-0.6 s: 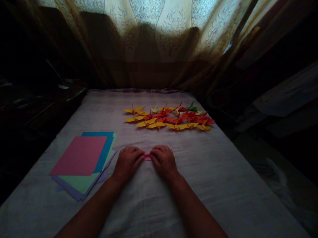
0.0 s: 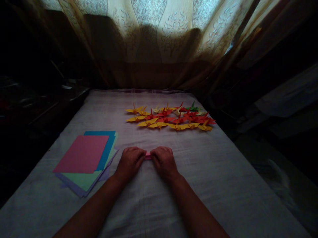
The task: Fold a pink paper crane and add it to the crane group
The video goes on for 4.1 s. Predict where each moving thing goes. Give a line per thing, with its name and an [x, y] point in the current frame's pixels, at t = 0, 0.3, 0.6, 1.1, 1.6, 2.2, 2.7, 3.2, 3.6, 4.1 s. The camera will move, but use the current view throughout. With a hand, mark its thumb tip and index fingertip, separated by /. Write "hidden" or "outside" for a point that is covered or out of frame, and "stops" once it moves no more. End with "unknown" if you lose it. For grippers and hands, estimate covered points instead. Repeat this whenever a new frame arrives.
folded pink paper crane: [148, 156] [148, 156] [145, 144] [147, 148] [147, 149] [150, 153] [149, 155] [149, 155] [145, 156] [143, 156]
left hand: [144, 156]/[146, 155] [146, 156]/[148, 155] [141, 148]/[142, 148] [149, 153]/[147, 151] [148, 154]/[147, 151] [146, 157]/[148, 153] [141, 155]/[144, 153] [141, 170]/[145, 158] [140, 170]/[143, 157] [134, 156]/[135, 157]
right hand: [152, 154]/[151, 156] [152, 153]/[151, 155] [162, 148]/[161, 143] [150, 154]/[148, 154] [151, 153]/[149, 151] [152, 153]/[157, 139] [157, 152]/[155, 148] [158, 152]/[154, 151] [145, 170]/[145, 154] unknown

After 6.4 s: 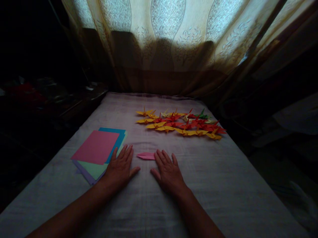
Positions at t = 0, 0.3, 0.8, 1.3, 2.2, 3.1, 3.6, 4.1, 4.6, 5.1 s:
folded pink paper crane: [148, 156] [152, 156] [156, 156] [155, 157] [148, 163] stops
left hand: [139, 167]/[135, 151] [151, 171]/[151, 156] [149, 169]/[150, 155] [148, 169]/[149, 155] [143, 164]/[149, 155] [143, 168]/[147, 164] [145, 163]/[147, 163] [145, 160]/[145, 161] stops
right hand: [151, 169]/[153, 154] [152, 168]/[155, 153] [158, 168]/[160, 155] [161, 168]/[161, 157] [156, 171]/[152, 168] [152, 167]/[149, 165] [152, 161]/[150, 163] stops

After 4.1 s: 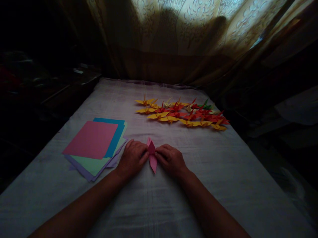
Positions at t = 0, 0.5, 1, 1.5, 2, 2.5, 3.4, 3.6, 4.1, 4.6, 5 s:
folded pink paper crane: [152, 156] [152, 155] [151, 155] [151, 156] [151, 155] [152, 155] [152, 156] [152, 155] [153, 154] [153, 151] [154, 145]
left hand: [149, 152]/[149, 154] [150, 153]/[150, 152] [150, 152]/[149, 153] [149, 152]/[149, 154] [150, 151]/[148, 153] [147, 149]/[151, 146] [147, 152]/[151, 145] [147, 152]/[151, 145] [147, 152]/[149, 145] [149, 151]/[151, 146] [147, 150]/[152, 144]

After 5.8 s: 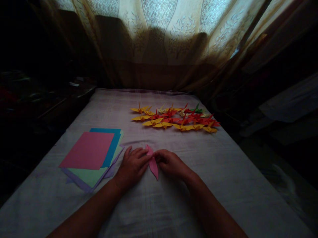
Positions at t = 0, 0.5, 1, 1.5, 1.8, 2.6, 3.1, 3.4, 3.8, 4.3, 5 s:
folded pink paper crane: [152, 161] [151, 159] [149, 154] [150, 152] [149, 151] [149, 153] [149, 153] [149, 153] [150, 154] [148, 151] [151, 152]
left hand: [146, 163]/[153, 156] [145, 164]/[150, 160] [147, 160]/[149, 160] [148, 156]/[148, 158] [147, 156]/[147, 158] [148, 156]/[149, 150] [149, 157]/[149, 150] [148, 158]/[149, 150] [147, 157]/[148, 148] [145, 155]/[144, 144] [148, 158]/[149, 151]
right hand: [159, 164]/[151, 159] [156, 161]/[152, 161] [154, 159]/[152, 159] [154, 155]/[154, 159] [153, 155]/[155, 158] [153, 155]/[153, 156] [152, 156]/[153, 157] [153, 157]/[153, 158] [152, 157]/[153, 156] [149, 153]/[152, 154] [155, 158]/[154, 154]

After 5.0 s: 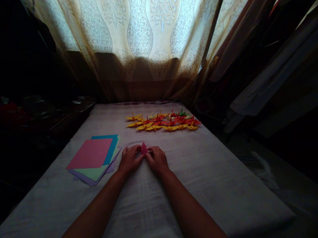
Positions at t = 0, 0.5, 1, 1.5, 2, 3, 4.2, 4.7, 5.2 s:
folded pink paper crane: [144, 149] [145, 151] [148, 149] [148, 151] [145, 150] [145, 152] [145, 156] stops

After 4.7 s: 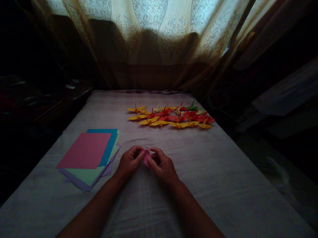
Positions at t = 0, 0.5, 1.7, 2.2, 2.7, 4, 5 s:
folded pink paper crane: [147, 157] [147, 156] [140, 153] [139, 153] [142, 153] [149, 158] [150, 155]
left hand: [145, 152]/[144, 153] [143, 154]/[142, 152] [138, 165]/[139, 151] [137, 163]/[139, 151] [136, 167]/[140, 154] [145, 159]/[149, 156] [147, 155]/[147, 154]
right hand: [150, 159]/[149, 151] [154, 156]/[153, 150] [139, 166]/[142, 151] [136, 163]/[140, 149] [139, 165]/[144, 150] [159, 160]/[152, 155] [150, 150]/[150, 153]

